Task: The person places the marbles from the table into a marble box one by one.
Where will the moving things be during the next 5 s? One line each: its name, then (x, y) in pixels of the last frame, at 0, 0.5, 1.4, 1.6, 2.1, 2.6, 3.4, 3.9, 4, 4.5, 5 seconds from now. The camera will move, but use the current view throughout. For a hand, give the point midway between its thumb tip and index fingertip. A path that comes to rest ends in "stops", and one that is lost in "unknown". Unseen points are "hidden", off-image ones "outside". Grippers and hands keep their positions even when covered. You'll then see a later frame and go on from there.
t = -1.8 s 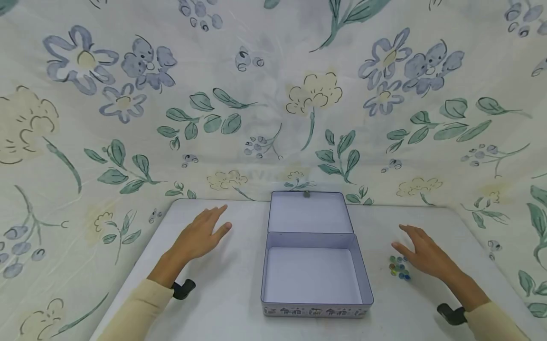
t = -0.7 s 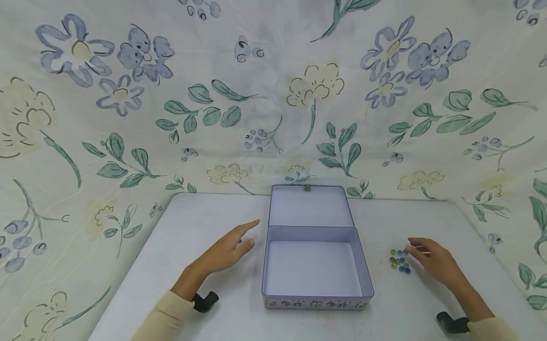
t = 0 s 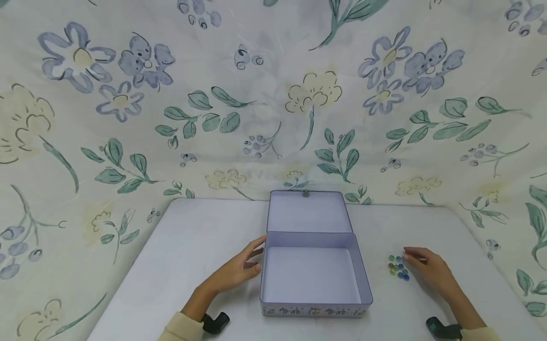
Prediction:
teal glass marble: (398, 259) (398, 259) (398, 259) (398, 259) (401, 256) (403, 254) (399, 237) (384, 231) (380, 231) (363, 227) (343, 224)
right hand: (387, 249) (387, 254) (382, 257) (383, 256) (386, 252) (387, 252) (383, 236) (369, 231) (365, 230) (347, 226) (329, 222)

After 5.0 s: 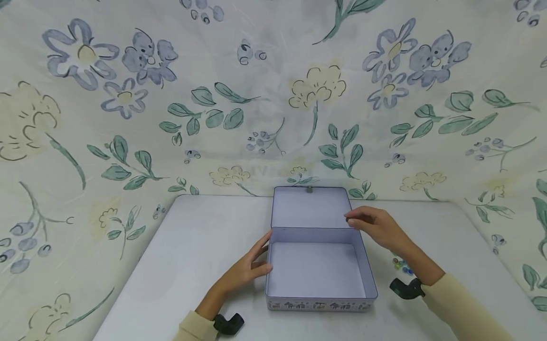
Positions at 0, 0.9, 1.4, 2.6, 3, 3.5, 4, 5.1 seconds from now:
teal glass marble: (347, 220) (311, 227) (299, 232) (291, 245) (290, 251) (290, 257) (292, 263) (292, 266)
right hand: (332, 218) (297, 228) (284, 232) (277, 244) (275, 249) (276, 256) (277, 261) (276, 264)

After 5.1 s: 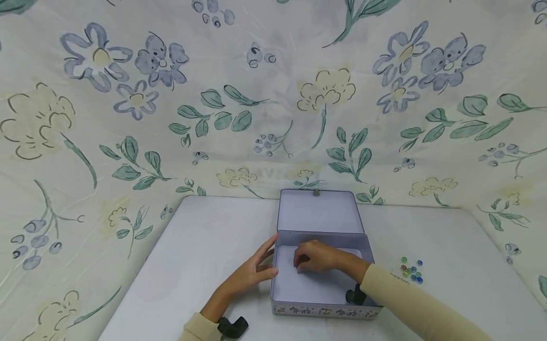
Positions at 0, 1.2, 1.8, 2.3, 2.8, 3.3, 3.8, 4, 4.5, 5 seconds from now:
right hand: (282, 267) (281, 266) (294, 244) (346, 229) (385, 231) (407, 244) (408, 250) (408, 251) (403, 258) (401, 260)

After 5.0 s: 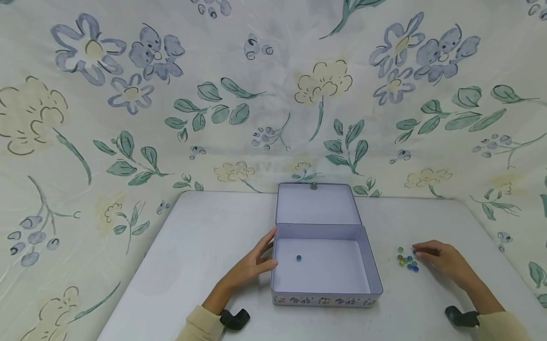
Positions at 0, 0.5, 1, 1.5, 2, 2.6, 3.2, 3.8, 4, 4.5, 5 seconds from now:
blue glass marble: (415, 251) (415, 251) (415, 251) (414, 249) (415, 243) (398, 231) (375, 228) (354, 223) (347, 222) (332, 221) (321, 224)
right hand: (397, 250) (396, 251) (397, 252) (397, 250) (397, 244) (382, 231) (361, 227) (339, 223) (333, 222) (318, 221) (307, 223)

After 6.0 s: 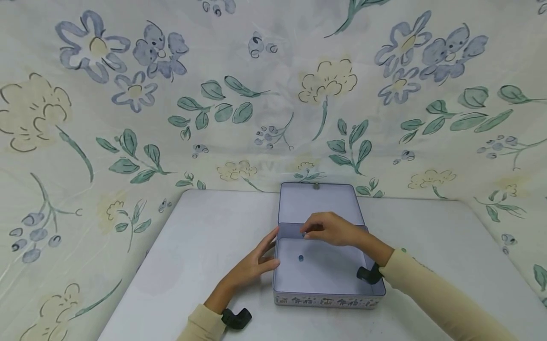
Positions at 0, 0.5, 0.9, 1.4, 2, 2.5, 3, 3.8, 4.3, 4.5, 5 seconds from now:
blue glass marble: (303, 234) (298, 238) (297, 242) (296, 247) (297, 250) stops
right hand: (289, 234) (284, 238) (282, 241) (281, 246) (283, 249) stops

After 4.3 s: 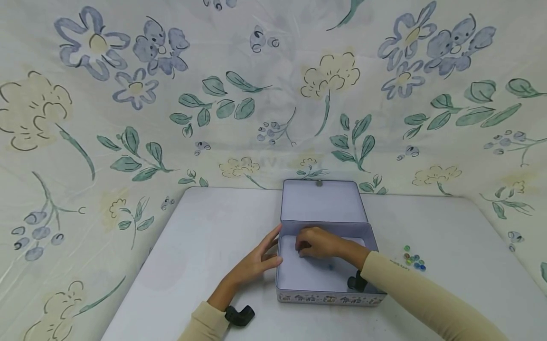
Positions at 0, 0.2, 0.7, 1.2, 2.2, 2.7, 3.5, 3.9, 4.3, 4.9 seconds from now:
right hand: (284, 251) (284, 251) (283, 249) (287, 233) (353, 211) (373, 224) (390, 244) (389, 247) stops

